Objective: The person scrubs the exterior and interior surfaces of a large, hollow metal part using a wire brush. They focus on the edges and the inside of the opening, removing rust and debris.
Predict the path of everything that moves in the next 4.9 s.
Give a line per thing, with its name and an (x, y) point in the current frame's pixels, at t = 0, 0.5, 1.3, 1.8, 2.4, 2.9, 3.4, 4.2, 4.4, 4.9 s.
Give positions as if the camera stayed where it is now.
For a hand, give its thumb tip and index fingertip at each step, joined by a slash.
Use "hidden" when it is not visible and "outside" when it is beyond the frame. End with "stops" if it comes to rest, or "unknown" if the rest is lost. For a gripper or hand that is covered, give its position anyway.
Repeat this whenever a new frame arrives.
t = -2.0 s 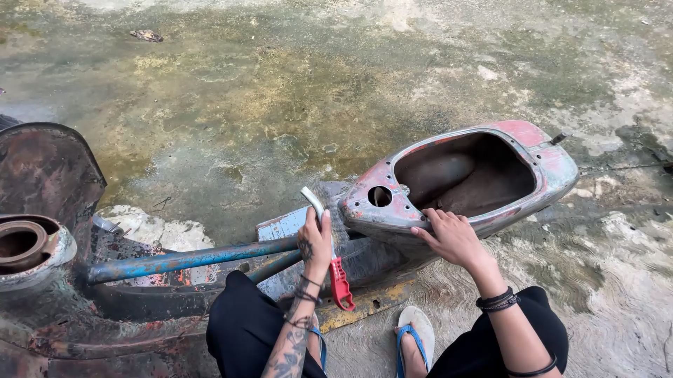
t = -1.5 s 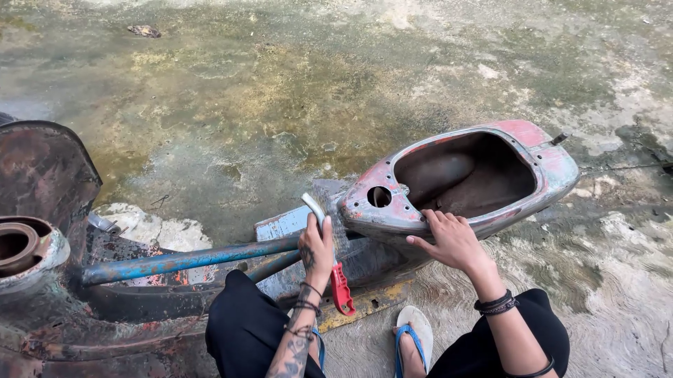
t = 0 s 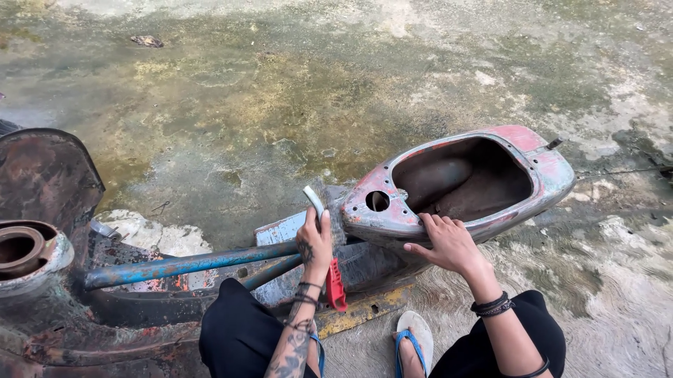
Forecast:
wire brush with red handle: (329, 246) (330, 244) (325, 232) (326, 230) (330, 240) (333, 244) (328, 247) (322, 240) (332, 260) (326, 255)
left hand: (327, 212)/(325, 219) (328, 210)/(329, 218) (319, 201)/(318, 210) (318, 198)/(318, 207) (324, 206)/(325, 217) (329, 210)/(330, 221) (322, 213)/(321, 224) (312, 207)/(313, 219) (320, 228)/(324, 237) (318, 218)/(320, 229)

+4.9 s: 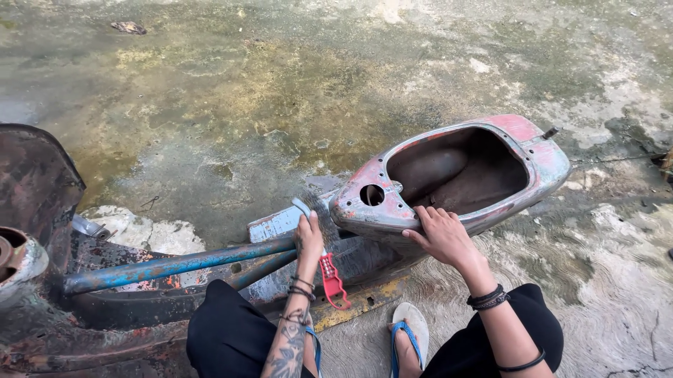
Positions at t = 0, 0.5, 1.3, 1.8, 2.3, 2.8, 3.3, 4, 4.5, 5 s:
wire brush with red handle: (322, 250) (324, 253) (322, 237) (323, 238) (328, 243) (325, 242) (337, 258) (347, 281) (364, 301) (366, 246)
left hand: (313, 213)/(315, 223) (312, 216)/(315, 225) (309, 205)/(308, 211) (311, 209)/(309, 214) (312, 212)/(314, 218) (311, 208)/(313, 216) (326, 222)/(328, 226) (341, 244)/(342, 244) (366, 268)/(356, 291) (373, 214)/(360, 229)
right hand: (407, 233)/(415, 213) (406, 233)/(416, 213) (406, 232)/(415, 212) (406, 232)/(416, 212) (406, 233)/(415, 213) (405, 232)/(414, 212) (404, 233)/(414, 213) (405, 233)/(413, 212) (428, 235)/(434, 215) (370, 258)/(355, 265)

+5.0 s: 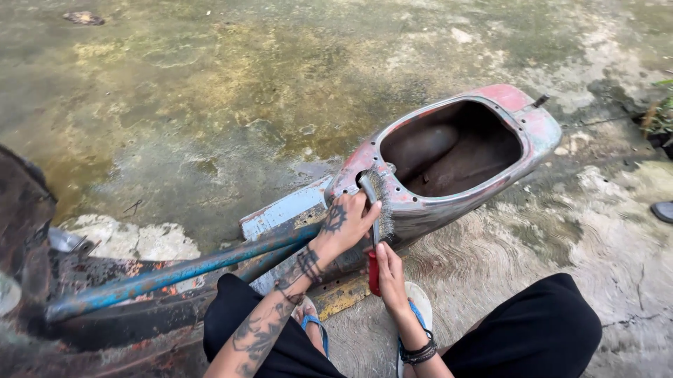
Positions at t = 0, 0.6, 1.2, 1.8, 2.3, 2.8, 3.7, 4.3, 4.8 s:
wire brush with red handle: (375, 233) (376, 225) (373, 234) (376, 266) (376, 223) (377, 257) (372, 228) (368, 215) (370, 218)
left hand: (381, 201)/(368, 217) (331, 177)/(325, 185) (339, 193)/(332, 187) (331, 189)/(324, 193) (330, 195)/(324, 194) (334, 203)/(327, 194) (334, 203)/(328, 184) stops
right hand: (379, 245)/(364, 254) (380, 235)/(365, 262) (377, 248)/(363, 274) (380, 283)/(372, 308) (380, 233)/(368, 261) (380, 269)/(371, 297) (376, 241)/(366, 271) (371, 223)/(361, 252) (375, 230)/(366, 261)

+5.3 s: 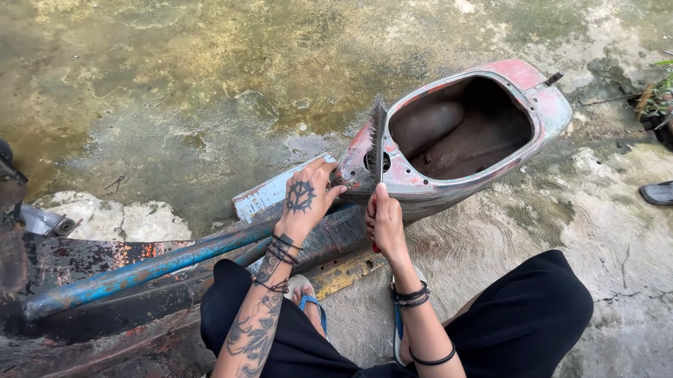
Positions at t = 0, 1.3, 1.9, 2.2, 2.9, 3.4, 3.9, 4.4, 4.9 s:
wire brush with red handle: (379, 171) (380, 211) (378, 193) (399, 207) (371, 186) (392, 181) (407, 191) (387, 189) (486, 218)
left hand: (345, 185)/(335, 166) (344, 188)/(334, 166) (345, 188)/(335, 167) (345, 186)/(337, 165) (336, 183)/(335, 165) (334, 185)/(336, 165) (329, 187)/(336, 165) stops
right hand: (382, 183)/(372, 217) (383, 221)/(373, 254) (385, 203)/(379, 237) (409, 216)/(406, 232) (378, 197)/(385, 206) (391, 194)/(396, 204) (407, 202)/(413, 212) (386, 200)/(392, 208) (486, 229)/(476, 243)

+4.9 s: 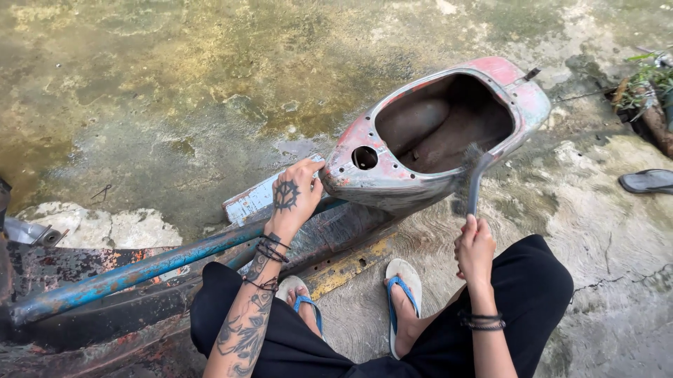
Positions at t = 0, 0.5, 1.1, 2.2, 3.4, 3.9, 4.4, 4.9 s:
wire brush with red handle: (471, 208) (427, 217) (387, 270) (383, 135) (414, 178) (403, 157) (422, 185) (392, 138)
left hand: (316, 178)/(323, 164) (350, 170)/(352, 162) (335, 166)/(346, 146) (315, 142)/(332, 149) (335, 170)/(340, 163) stops
right hand: (472, 218)/(463, 233) (423, 241)/(421, 233) (389, 289)/(393, 299) (385, 148)/(386, 137) (421, 195)/(419, 181) (407, 167)/(409, 160) (427, 198)/(420, 187) (391, 149)/(392, 144)

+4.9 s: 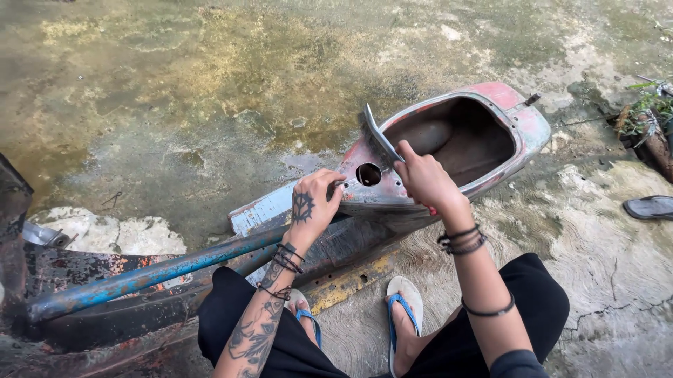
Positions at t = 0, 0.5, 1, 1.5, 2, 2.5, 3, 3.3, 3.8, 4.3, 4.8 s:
wire brush with red handle: (396, 156) (422, 204) (393, 156) (421, 209) (393, 147) (415, 209) (363, 190) (351, 175) (367, 208) (352, 178) (351, 182)
left hand: (341, 184)/(345, 178) (341, 190)/(344, 181) (337, 186)/(343, 173) (341, 189)/(344, 178) (339, 181)/(343, 176) (340, 183)/(342, 177) (323, 151)/(310, 139) (326, 171)/(350, 150) (341, 175)/(362, 165) (330, 154)/(351, 149) (328, 159)/(352, 150)
right hand: (395, 167)/(396, 162) (426, 221)/(426, 209) (394, 168)/(395, 155) (423, 226)/(422, 212) (392, 155)/(395, 145) (421, 227)/(418, 213) (370, 204)/(367, 187) (353, 189)/(352, 173) (381, 243)/(372, 213) (365, 217)/(356, 192) (361, 222)/(355, 194)

